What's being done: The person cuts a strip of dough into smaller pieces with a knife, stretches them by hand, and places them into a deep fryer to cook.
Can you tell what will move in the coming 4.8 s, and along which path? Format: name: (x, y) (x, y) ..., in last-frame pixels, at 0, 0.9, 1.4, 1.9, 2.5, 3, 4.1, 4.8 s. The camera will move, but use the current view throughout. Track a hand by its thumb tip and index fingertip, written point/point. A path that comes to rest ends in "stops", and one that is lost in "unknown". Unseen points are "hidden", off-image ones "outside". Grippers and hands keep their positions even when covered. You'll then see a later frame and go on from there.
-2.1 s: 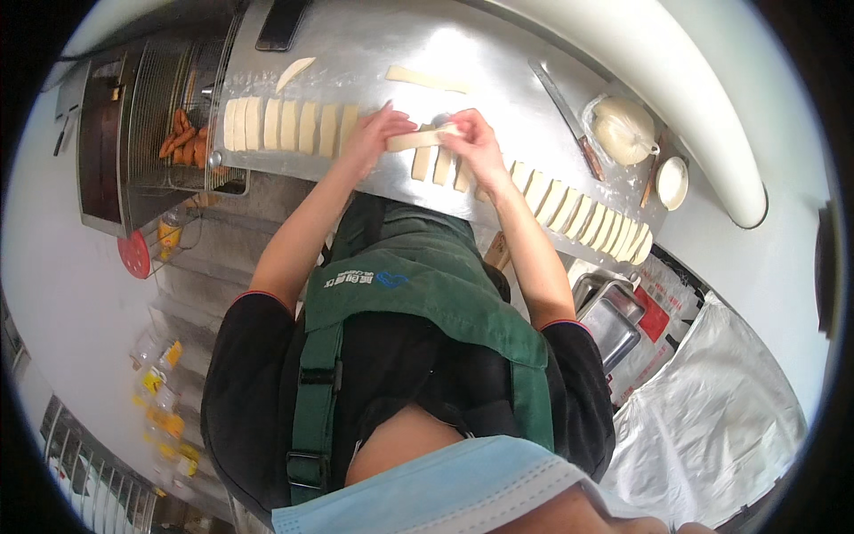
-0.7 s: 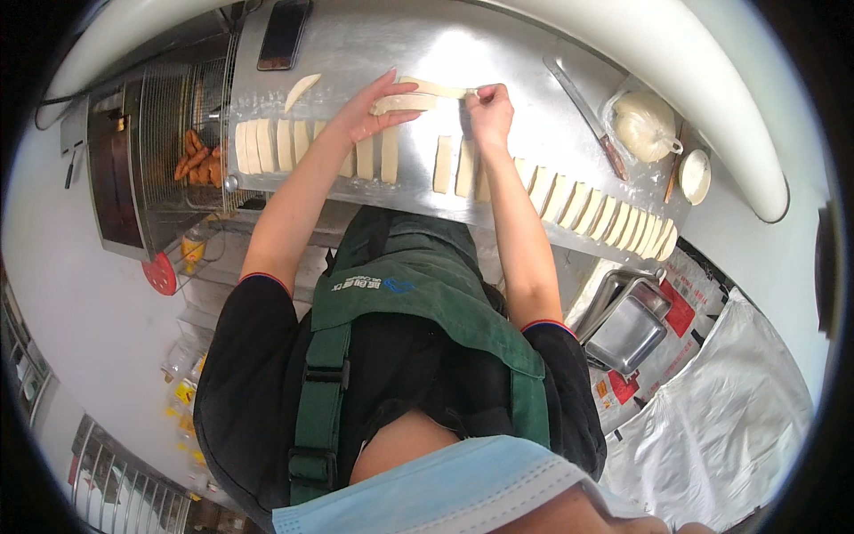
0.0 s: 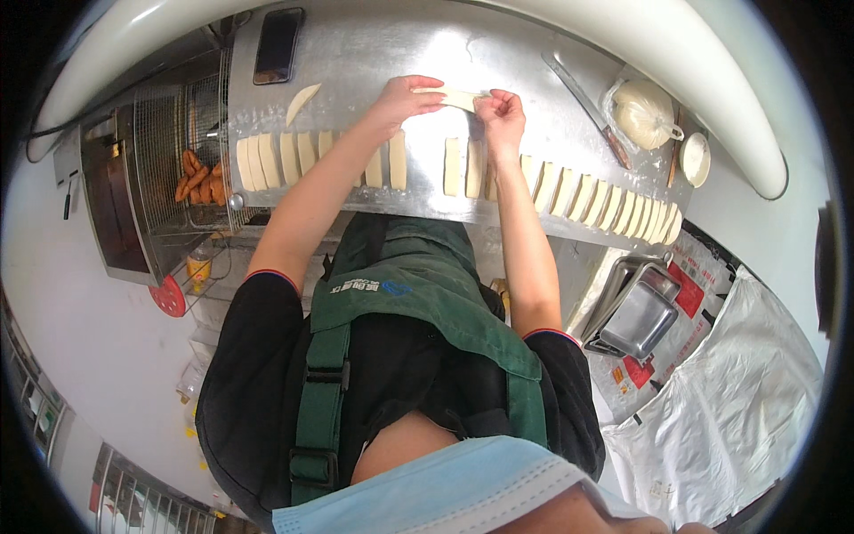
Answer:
wooden stick: (674, 154) (674, 154) (674, 154) (673, 144) (628, 173) (449, 93) (452, 92) (502, 84)
left hand: (442, 97)/(442, 88) (419, 91)/(407, 87) (404, 98)/(400, 77) (400, 101)/(393, 79) (397, 97)/(395, 71) (395, 91)/(395, 85) (393, 83)/(392, 77) (424, 90)/(408, 87)
right hand: (478, 103)/(491, 96) (490, 99)/(499, 91) (633, 160)/(637, 158) (663, 172)/(665, 170) (639, 212)/(640, 205) (515, 109)/(515, 107) (516, 108)/(517, 107) (494, 99)/(505, 106)

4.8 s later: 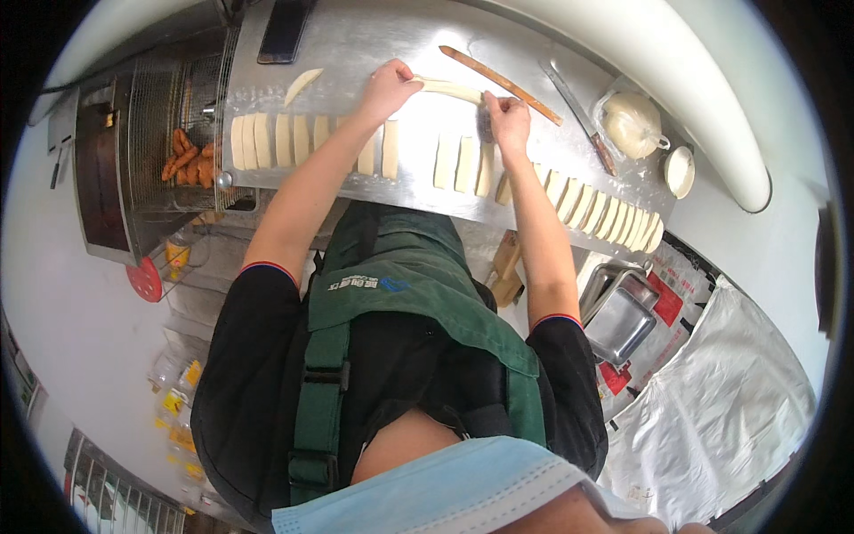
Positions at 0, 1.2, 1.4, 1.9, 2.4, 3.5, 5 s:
dough strip: (450, 89) (170, 216) (126, 217) (106, 190) (126, 183) stops
dough strip: (450, 88) (171, 215) (126, 216) (106, 190) (126, 182) stops
left hand: (422, 84)/(406, 81) (118, 264)/(115, 260) (96, 257)/(95, 252) (92, 218)/(92, 219) (104, 209)/(107, 207) (106, 198)/(110, 199) (107, 197)/(108, 196)
right hand: (488, 99)/(498, 108) (268, 77)/(273, 75) (153, 119)/(152, 117) (110, 150)/(111, 146) (135, 142)/(139, 140) (142, 144)/(145, 141) (139, 156)/(143, 152)

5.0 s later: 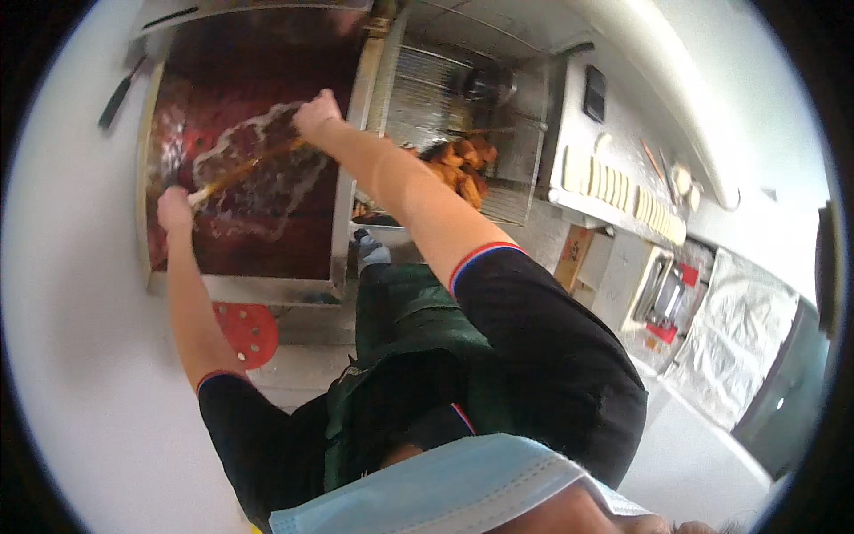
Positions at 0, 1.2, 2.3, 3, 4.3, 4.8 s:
dough strip: (246, 168) (295, 129) stops
dough strip: (246, 168) (295, 129) stops
dough strip: (570, 168) (572, 179) (635, 167) (645, 170) stops
dough strip: hidden hidden (628, 204) (634, 203) (631, 165) (645, 169)
left hand: (181, 192)/(181, 194) (548, 204)/(543, 197) (619, 153)/(612, 148) (635, 185)/(633, 190) (625, 159)/(618, 154) (636, 162)/(635, 157)
right hand: (310, 131)/(308, 128) (567, 170)/(564, 158) (640, 178)/(640, 171) (649, 213)/(651, 200) (646, 169)/(649, 165) (655, 174)/(653, 171)

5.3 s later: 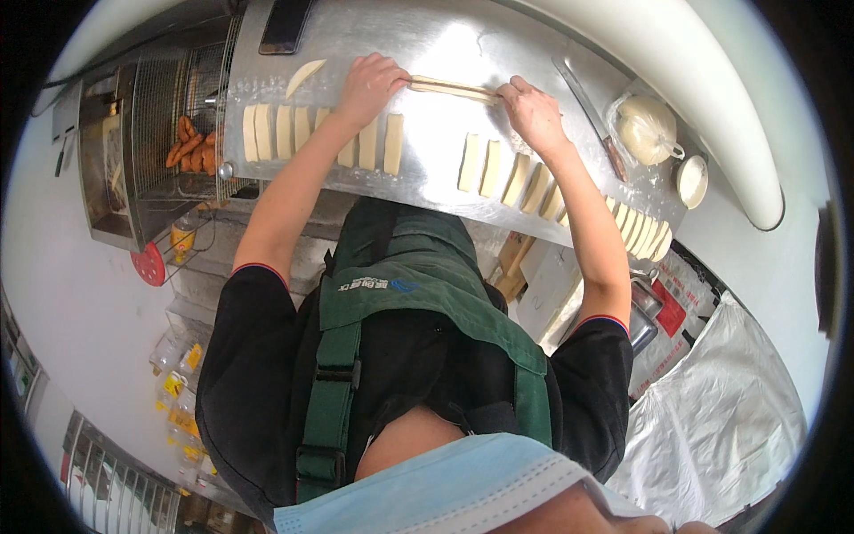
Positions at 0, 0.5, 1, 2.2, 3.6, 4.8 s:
wooden stick: (455, 87) (460, 90) (459, 88) (499, 80) stops
dough strip: (452, 91) (452, 91) (452, 91) (427, 72) (102, 162) (116, 166)
dough strip: (452, 88) (452, 88) (452, 88) (427, 72) (102, 162) (116, 166)
left hand: (406, 83)/(403, 80) (402, 82)/(401, 82) (402, 81)/(397, 79) (324, 65)/(320, 57) (93, 185)/(94, 186) (93, 181)/(93, 180)
right hand: (509, 103)/(508, 96) (522, 108)/(520, 101) (510, 103)/(513, 101) (553, 105)/(558, 102) (99, 126)/(99, 125) (115, 136)/(117, 135)

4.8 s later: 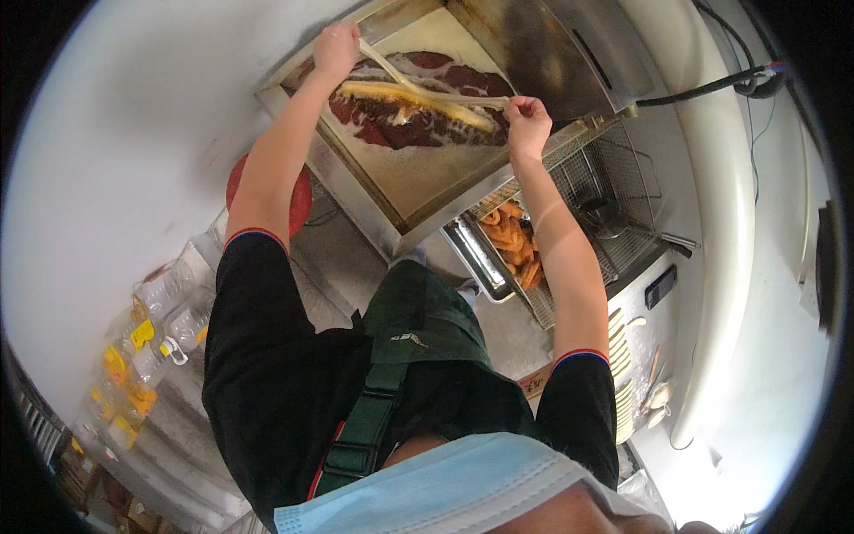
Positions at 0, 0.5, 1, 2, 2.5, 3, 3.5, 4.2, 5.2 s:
dough strip: (427, 93) (409, 118) (402, 121) (435, 146) (435, 146) (435, 146) hidden hidden hidden
dough strip: (427, 93) (409, 118) (402, 121) (435, 146) (435, 146) (435, 146) hidden hidden hidden
dough strip: (609, 324) (609, 324) (609, 324) (609, 324) (597, 312) (598, 351) (641, 355) (635, 348) (635, 348)
left hand: (355, 36)/(354, 36) (336, 59)/(332, 57) (339, 77)/(341, 79) (474, 227)/(486, 217) (582, 338)/(580, 334) (589, 328)/(587, 327) (640, 348)/(641, 340) (625, 380)/(620, 377) (640, 388)/(635, 381)
right hand: (508, 101)/(511, 103) (498, 117)/(502, 115) (473, 131)/(471, 132) (568, 267)/(573, 263) (610, 302)/(612, 296) (615, 359)/(620, 352) (646, 365)/(647, 362) (626, 397)/(631, 388) (635, 394)/(634, 394)

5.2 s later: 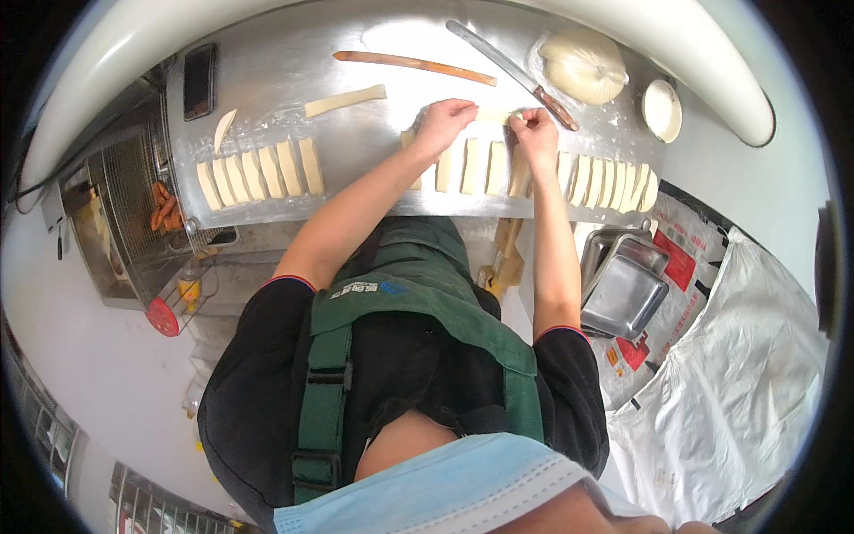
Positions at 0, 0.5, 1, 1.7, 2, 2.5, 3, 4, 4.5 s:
wooden stick: (415, 64) (415, 64) (415, 64) (415, 64) (415, 64) (416, 62) (337, 99) (353, 97) (374, 69)
dough strip: (492, 117) (376, 128) (344, 115) (358, 96) (355, 97) (347, 99) stops
left hand: (478, 110)/(474, 106) (350, 84)/(400, 96) (298, 93)/(352, 90) (335, 104)/(331, 93) (326, 105)/(321, 97) (318, 102)/(309, 98) (301, 115)/(298, 111) (302, 115)/(303, 116) (304, 114)/(294, 109)
right hand: (515, 121)/(523, 121) (408, 110)/(404, 97) (398, 91)/(403, 84) (387, 88)/(397, 79) (390, 87)/(399, 79) (467, 76)/(469, 73) (404, 83)/(400, 81) (418, 87)/(414, 85) (442, 76)/(444, 74)

